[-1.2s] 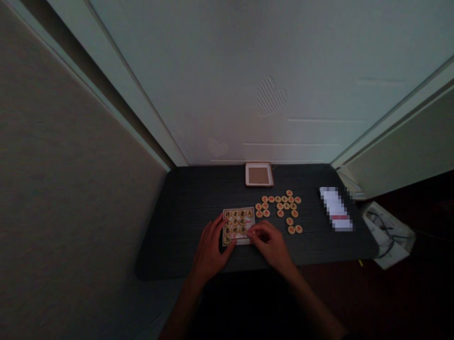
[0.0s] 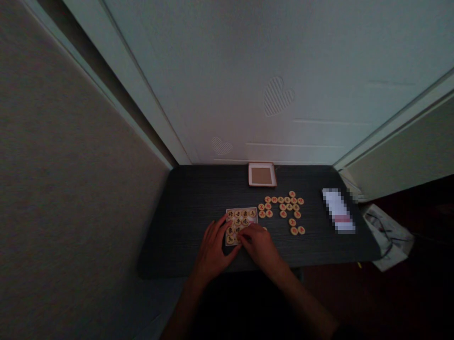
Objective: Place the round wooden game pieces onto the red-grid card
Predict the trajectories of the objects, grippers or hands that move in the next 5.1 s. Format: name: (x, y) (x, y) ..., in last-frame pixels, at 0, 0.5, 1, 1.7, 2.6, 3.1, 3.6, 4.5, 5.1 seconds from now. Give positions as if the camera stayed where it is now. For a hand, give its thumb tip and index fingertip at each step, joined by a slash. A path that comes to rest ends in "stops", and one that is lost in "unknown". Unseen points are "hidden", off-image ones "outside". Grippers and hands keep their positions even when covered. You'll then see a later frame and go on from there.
round wooden game piece: (281, 200) (281, 200) (281, 200) (282, 199) (280, 195) (271, 209) (255, 231) (257, 233) (261, 238)
left hand: (237, 244)/(234, 224) (235, 240)/(235, 224) (235, 233)/(234, 218) (232, 232)/(232, 218) (231, 231)/(230, 219) (231, 228)/(229, 218) (256, 236)/(255, 231) (254, 234)/(257, 227) (261, 244)/(262, 234)
right hand: (240, 237)/(237, 239) (247, 235)/(241, 233) (269, 234)/(264, 233) (283, 200)/(281, 200) (279, 195)/(279, 194) (273, 216)/(270, 207) (259, 243)/(253, 231) (260, 240)/(256, 229) (263, 243)/(261, 235)

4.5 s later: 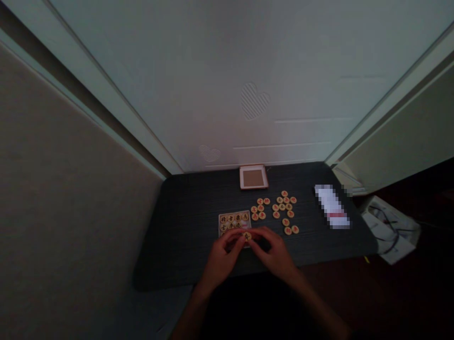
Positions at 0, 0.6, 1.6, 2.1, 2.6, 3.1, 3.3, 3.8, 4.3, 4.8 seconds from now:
round wooden game piece: (247, 237) (253, 242) (252, 248) (253, 252) (253, 249) (252, 251) (241, 243) (236, 224) (241, 219) (245, 219)
left hand: (244, 238)/(248, 231) (252, 248)/(254, 237) (252, 254)/(252, 246) (253, 257)/(254, 248) (252, 255)/(254, 244) (254, 255)/(252, 250) (242, 244)/(240, 241) (238, 226)/(238, 218) (241, 222)/(241, 217) (245, 223)/(249, 219)
right hand: (250, 244)/(246, 233) (254, 246)/(253, 238) (254, 252)/(253, 246) (253, 250)/(256, 249) (255, 256)/(254, 247) (257, 256)/(254, 249) (258, 253)/(254, 248) (261, 239)/(257, 239) (263, 234)/(259, 235) (262, 235)/(258, 235)

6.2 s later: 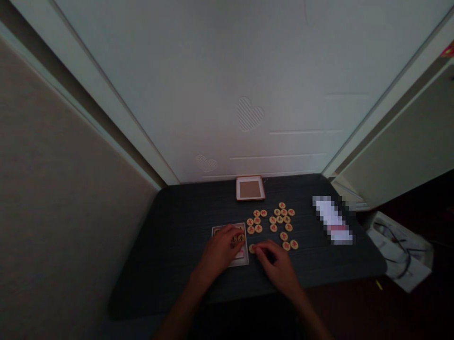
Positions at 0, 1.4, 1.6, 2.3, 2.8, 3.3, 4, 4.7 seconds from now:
round wooden game piece: (277, 212) (277, 212) (277, 212) (277, 212) (271, 203) (277, 196) (259, 253) (253, 253)
left hand: (243, 242)/(246, 236) (237, 235)/(239, 233) (239, 240)/(242, 238) (218, 241)/(223, 233) (210, 241)/(213, 233) (211, 242)/(213, 234) (229, 254)/(232, 247) (252, 259)/(255, 252)
right hand: (257, 250)/(253, 251) (258, 249)/(256, 250) (263, 249)/(261, 249) (282, 215)/(275, 214) (275, 207)/(270, 206) (278, 199)/(275, 193) (258, 259)/(254, 250) (258, 256)/(253, 251)

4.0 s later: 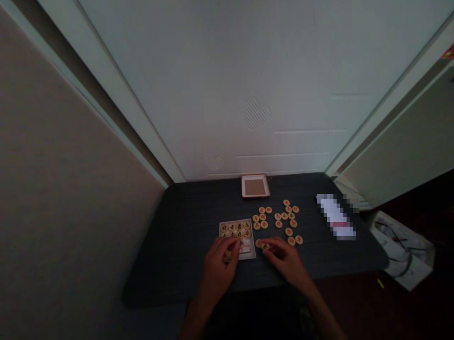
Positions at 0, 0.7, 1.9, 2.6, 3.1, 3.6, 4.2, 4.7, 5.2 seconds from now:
round wooden game piece: (265, 246) (260, 247) (262, 246) (255, 245) (247, 242) (238, 248) (238, 254) stops
left hand: (237, 247)/(240, 241) (259, 252)/(262, 245) (260, 252)/(264, 244) (227, 245)/(229, 239) (230, 252)/(233, 244) (230, 252)/(235, 245) unknown
right hand: (265, 252)/(260, 244) (265, 249)/(259, 244) (263, 254)/(259, 243) (257, 242)/(258, 241) (249, 244)/(247, 240) (243, 250)/(242, 251) (242, 251)/(241, 252) (246, 250)/(241, 248) (247, 249)/(241, 248)

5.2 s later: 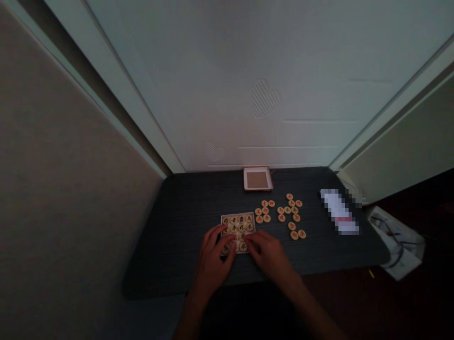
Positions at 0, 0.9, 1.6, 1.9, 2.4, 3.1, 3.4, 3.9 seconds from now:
round wooden game piece: (287, 210) (287, 210) (287, 209) (289, 212) (265, 243) (261, 250) stops
left hand: (233, 244)/(237, 237) (236, 252)/(245, 245) (235, 250)/(242, 243) (229, 244)/(235, 239) (256, 246)/(257, 238) (260, 248)/(262, 245) (261, 251)/(262, 241) (263, 254)/(262, 243)
right hand: (249, 242)/(244, 241) (295, 216)/(290, 211) (291, 212)/(288, 209) (293, 218)/(289, 209) (269, 253)/(263, 240) (262, 258)/(258, 244) (263, 256)/(259, 241) (267, 253)/(264, 243)

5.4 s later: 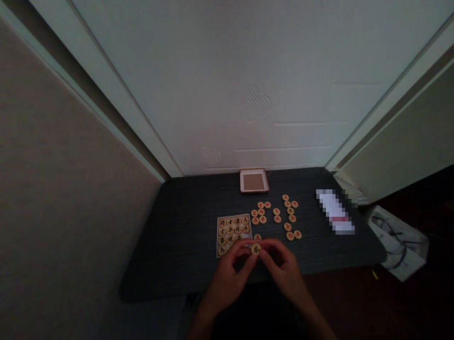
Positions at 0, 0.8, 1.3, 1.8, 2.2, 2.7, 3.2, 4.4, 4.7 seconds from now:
right hand: (261, 252)/(258, 247) (258, 255)/(255, 251) (260, 251)/(257, 247) (260, 251)/(259, 252) (261, 251)/(256, 250) (255, 261)/(252, 253) (257, 258)/(254, 246) (261, 252)/(257, 248) (259, 252)/(259, 249)

